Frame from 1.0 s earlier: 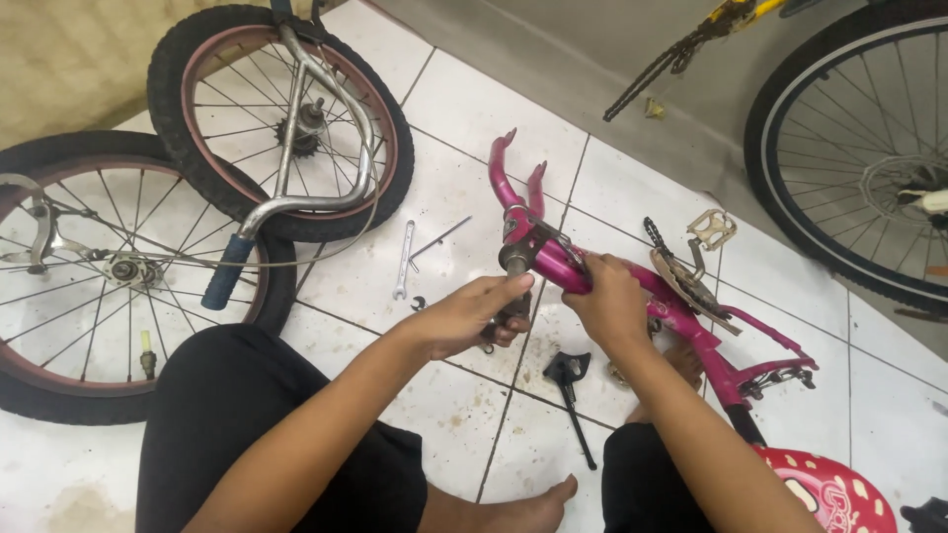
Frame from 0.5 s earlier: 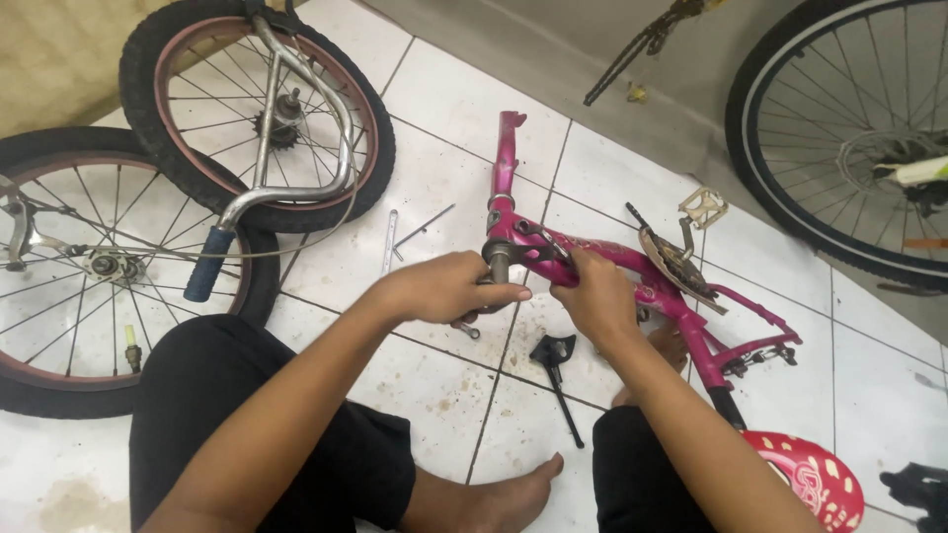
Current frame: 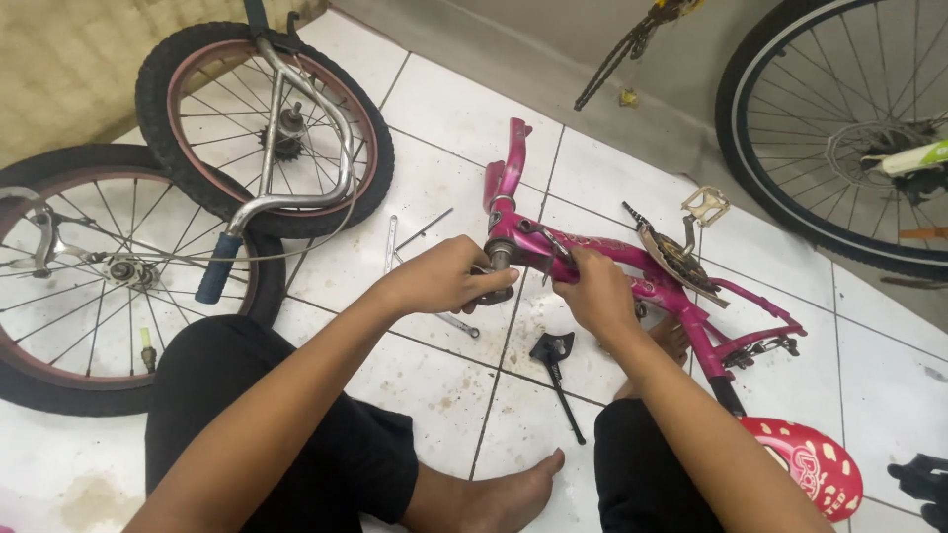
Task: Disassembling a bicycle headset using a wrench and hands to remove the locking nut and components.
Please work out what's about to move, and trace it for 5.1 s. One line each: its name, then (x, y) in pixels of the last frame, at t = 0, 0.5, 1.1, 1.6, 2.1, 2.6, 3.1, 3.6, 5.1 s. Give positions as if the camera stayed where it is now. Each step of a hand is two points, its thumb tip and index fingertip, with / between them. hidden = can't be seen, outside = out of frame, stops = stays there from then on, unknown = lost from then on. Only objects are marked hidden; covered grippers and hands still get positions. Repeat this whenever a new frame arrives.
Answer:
pink bicycle frame: (640, 275) (634, 271) (633, 271) (640, 273) (639, 275) (630, 271) (622, 269) (605, 264) (593, 255)
dark offset ring wrench: (558, 249) (565, 249) (565, 254) (562, 251) (558, 255) (544, 256) (564, 263) (541, 270) (464, 210)
left hand: (519, 276)/(488, 293) (498, 319)/(493, 259) (480, 300)/(506, 275) (497, 289)/(536, 272) (470, 300)/(521, 282) (514, 315)/(511, 296) (528, 332)/(522, 307) (490, 262)/(517, 293) (489, 252)/(508, 300)
right hand: (557, 292)/(568, 265) (555, 293)/(568, 268) (558, 291)/(569, 267) (554, 294)/(570, 267) (556, 294)/(568, 269) (549, 291)/(556, 264) (564, 282)/(566, 261) (512, 287)/(520, 287) (475, 233)/(486, 228)

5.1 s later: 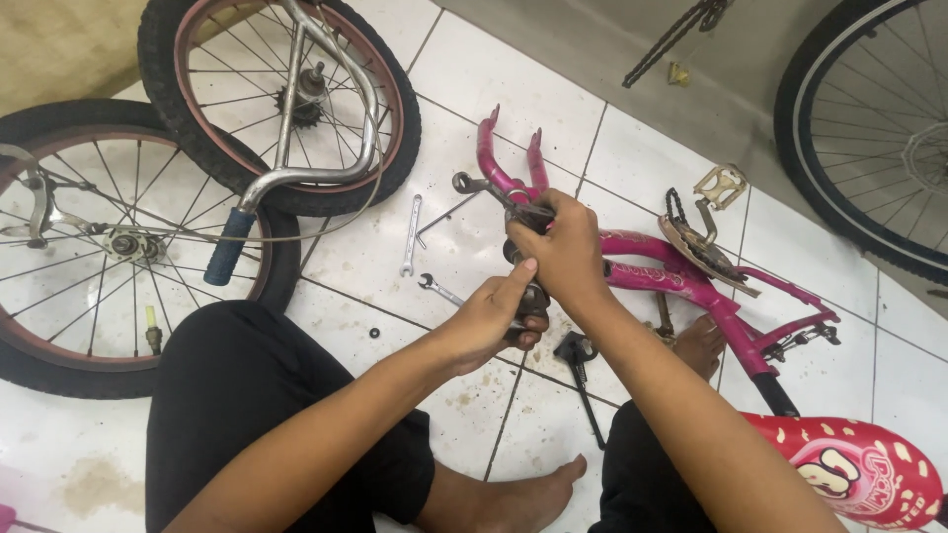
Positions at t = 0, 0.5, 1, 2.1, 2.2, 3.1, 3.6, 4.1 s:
pink bicycle frame: (652, 266) (656, 268) (656, 276) (658, 277) (659, 274) (670, 276) (700, 287) (720, 307)
dark metal handlebar stem: (527, 299) (526, 303) (523, 303) (522, 306) (520, 309) (534, 301) (605, 305) (643, 285)
dark offset ring wrench: (504, 201) (504, 210) (575, 274) (602, 331) (600, 329) (590, 246) (612, 240) (624, 228)
left hand: (531, 253)/(547, 307) (546, 268)/(564, 303) (560, 331)/(561, 308) (554, 354)/(556, 272) (537, 369)/(555, 282) (567, 317)/(543, 322) (608, 237)/(601, 301) (634, 205)/(623, 271)
right hand: (515, 227)/(526, 222) (504, 232)/(530, 207) (584, 276)/(575, 297) (599, 299)/(585, 314) (598, 298)/(585, 312) (572, 288)/(592, 256) (588, 278)/(614, 252) (612, 259)/(618, 250)

